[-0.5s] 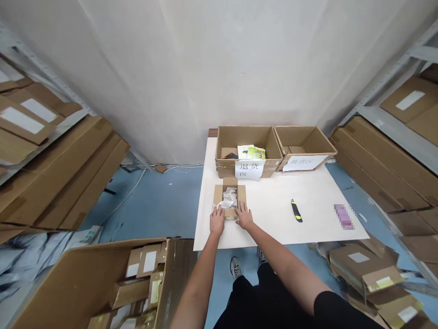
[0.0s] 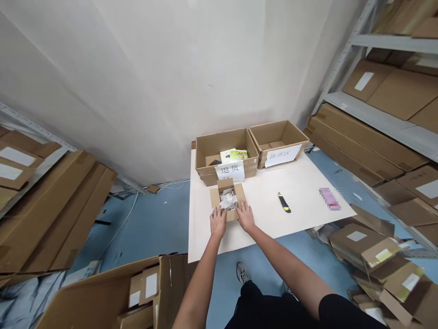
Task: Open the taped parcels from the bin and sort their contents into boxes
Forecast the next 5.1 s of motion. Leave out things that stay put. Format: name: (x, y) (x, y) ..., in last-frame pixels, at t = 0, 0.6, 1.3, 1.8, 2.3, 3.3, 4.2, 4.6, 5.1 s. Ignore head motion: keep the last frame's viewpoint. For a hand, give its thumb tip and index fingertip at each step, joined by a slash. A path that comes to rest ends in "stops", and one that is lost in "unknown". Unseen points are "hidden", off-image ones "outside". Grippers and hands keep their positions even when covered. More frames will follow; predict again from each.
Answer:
open cardboard box with crumpled packing: (228, 198) (323, 201) (371, 250) (422, 301) stops
small taped parcel with white label: hidden hidden hidden hidden hidden outside outside outside (99, 293)
left hand: (223, 221)/(227, 211) (349, 225)/(362, 220) outside (339, 215)/(349, 200) (200, 279)/(189, 261) outside outside outside (112, 320)/(105, 303)
right hand: (239, 220)/(236, 209) (369, 241)/(373, 227) outside (355, 214)/(356, 200) (212, 256)/(202, 243) outside outside outside (132, 301)/(116, 286)

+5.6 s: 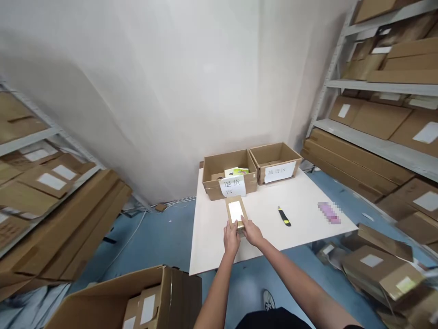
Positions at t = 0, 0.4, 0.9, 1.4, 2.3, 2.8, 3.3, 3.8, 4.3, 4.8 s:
small taped parcel with white label: (236, 211) (251, 222) (251, 214) (253, 211) (255, 213) (254, 213) (253, 212) (254, 210) (258, 210) (261, 211)
black and yellow utility knife: (284, 217) (284, 217) (284, 217) (284, 214) (248, 208) (253, 210) (255, 212) (274, 227) (279, 216) (281, 213)
left hand: (237, 237)/(237, 222) (251, 247)/(250, 233) (251, 221)/(246, 207) (255, 221)/(247, 207) (257, 223)/(248, 208) (259, 221)/(249, 208) (257, 221)/(248, 208) (257, 220)/(249, 207) (262, 217)/(250, 209) (267, 216)/(261, 211)
right hand: (246, 232)/(242, 217) (261, 240)/(255, 228) (266, 233)/(258, 218) (287, 216)/(283, 207) (252, 206)/(246, 201) (253, 208)/(248, 201) (254, 210)/(249, 204) (274, 228)/(266, 221) (275, 215)/(280, 207) (281, 206)/(280, 202)

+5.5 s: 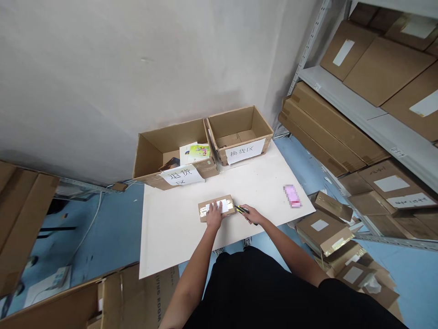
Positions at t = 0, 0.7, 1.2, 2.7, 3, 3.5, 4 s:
small taped parcel with white label: (216, 207) (221, 204) (217, 206) (216, 205) (220, 206) (200, 207) (169, 216)
black and yellow utility knife: (245, 213) (224, 181) (238, 195) (236, 199) (233, 194) (220, 211) (180, 217)
left hand: (225, 215)/(222, 202) (212, 220)/(211, 212) (221, 220)/(220, 203) (220, 213)/(209, 202) (225, 220)/(214, 210) (201, 223)/(197, 212) unknown
right hand: (243, 214)/(239, 208) (218, 187)/(227, 177) (228, 209)/(237, 192) (226, 205)/(236, 195) (229, 193)/(231, 196) (217, 204)/(219, 210) (174, 211)/(176, 214)

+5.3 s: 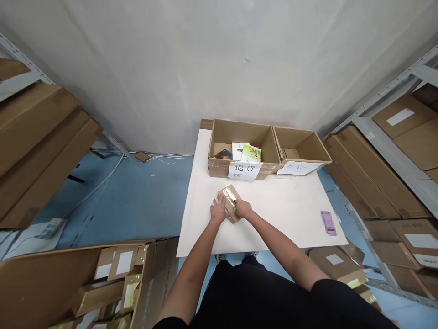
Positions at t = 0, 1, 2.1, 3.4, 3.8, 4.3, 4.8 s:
small taped parcel with white label: (231, 203) (263, 204) (274, 203) (268, 207) (268, 206) (261, 205) (257, 209)
black and yellow utility knife: (235, 204) (282, 203) (288, 217) (289, 216) (290, 223) (292, 219) (293, 220)
left hand: (232, 214)/(226, 196) (262, 216)/(256, 205) (269, 203)/(266, 196) (269, 216)/(267, 204) (271, 214)/(267, 204) (266, 212)/(257, 205) (256, 211)/(245, 201)
right hand: (235, 214)/(235, 205) (281, 200)/(280, 200) (287, 211)/(288, 214) (290, 207)/(289, 213) (290, 216)/(290, 221) (297, 213)/(295, 216) (263, 205)/(264, 201)

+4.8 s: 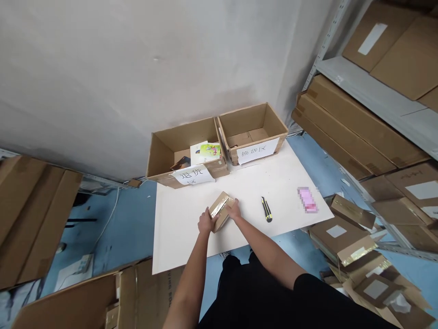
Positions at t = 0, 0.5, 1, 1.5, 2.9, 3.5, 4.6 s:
small taped parcel with white label: (220, 211) (221, 211) (217, 210) (217, 212) (204, 216) stops
white packing wrap: hidden (216, 212) (217, 210) (219, 213) (210, 218) (205, 218) (203, 224)
left hand: (217, 214)/(207, 207) (210, 215)/(212, 218) (204, 215)/(205, 210) (214, 222)/(216, 226) (203, 236)/(205, 236) (204, 236)/(203, 237) (198, 230)/(200, 220)
right hand: (223, 206)/(229, 199) (220, 202)/(225, 192) (225, 211)/(228, 199) (230, 211)/(229, 204) (206, 221)/(202, 202) (203, 221)/(200, 209) (204, 230)/(203, 219)

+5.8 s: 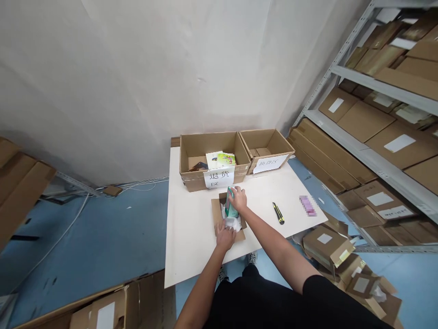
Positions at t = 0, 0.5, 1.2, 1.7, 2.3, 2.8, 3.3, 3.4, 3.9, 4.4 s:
small taped parcel with white label: (229, 218) (230, 215) (202, 220) (202, 217) stops
teal product carton: (232, 204) (250, 192) (249, 213) (247, 208) (253, 203) (252, 200) (250, 203) (250, 202) (257, 202) (281, 205)
pink bottle with silver cap: hidden hidden hidden hidden hidden hidden (250, 202) (250, 201) (274, 174) (272, 174)
white packing wrap: (233, 224) (230, 214) (204, 221) (198, 216) stops
left hand: (235, 231)/(235, 232) (237, 228)/(233, 227) (208, 237)/(207, 237) (221, 226)/(221, 216) (248, 203)/(246, 201) (250, 196)/(246, 192) (251, 211)/(247, 196) (251, 210)/(247, 196) (256, 207)/(245, 185) (278, 167)/(257, 148)
right hand: (231, 195)/(230, 188) (252, 183)/(252, 176) (244, 203)/(246, 194) (246, 223)/(246, 206) (251, 192)/(250, 202) (260, 200)/(257, 195) (251, 207)/(251, 200) (252, 206)/(251, 200) (275, 166)/(277, 160) (278, 179)/(268, 160)

